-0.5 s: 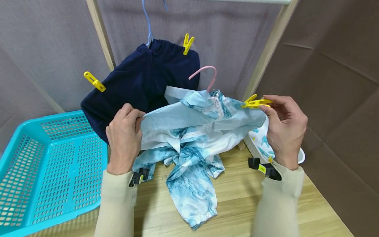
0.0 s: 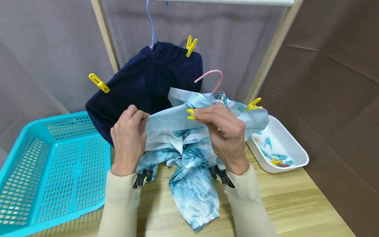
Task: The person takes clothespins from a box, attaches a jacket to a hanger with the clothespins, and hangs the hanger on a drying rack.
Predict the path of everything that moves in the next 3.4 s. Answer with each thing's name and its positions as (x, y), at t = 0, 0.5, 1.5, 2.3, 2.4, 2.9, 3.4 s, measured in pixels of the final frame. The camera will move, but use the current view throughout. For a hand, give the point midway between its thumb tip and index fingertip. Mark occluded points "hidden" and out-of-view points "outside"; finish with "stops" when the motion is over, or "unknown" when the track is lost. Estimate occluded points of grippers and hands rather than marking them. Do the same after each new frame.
light blue patterned jacket: (194, 138) (205, 135) (198, 139) (214, 144) (219, 139) (229, 131) hidden
pink hanger: (216, 89) (223, 94) (219, 96) (235, 81) (254, 69) (277, 58) hidden
yellow clothespin: (192, 115) (171, 117) (165, 112) (184, 93) (201, 72) (225, 57) hidden
yellow clothespin: (254, 105) (254, 109) (255, 111) (283, 117) (295, 117) (309, 116) hidden
left hand: (155, 116) (159, 117) (156, 117) (165, 116) (166, 116) (169, 118) unknown
right hand: (205, 115) (173, 112) (274, 104) (286, 127) (295, 127) (306, 129) unknown

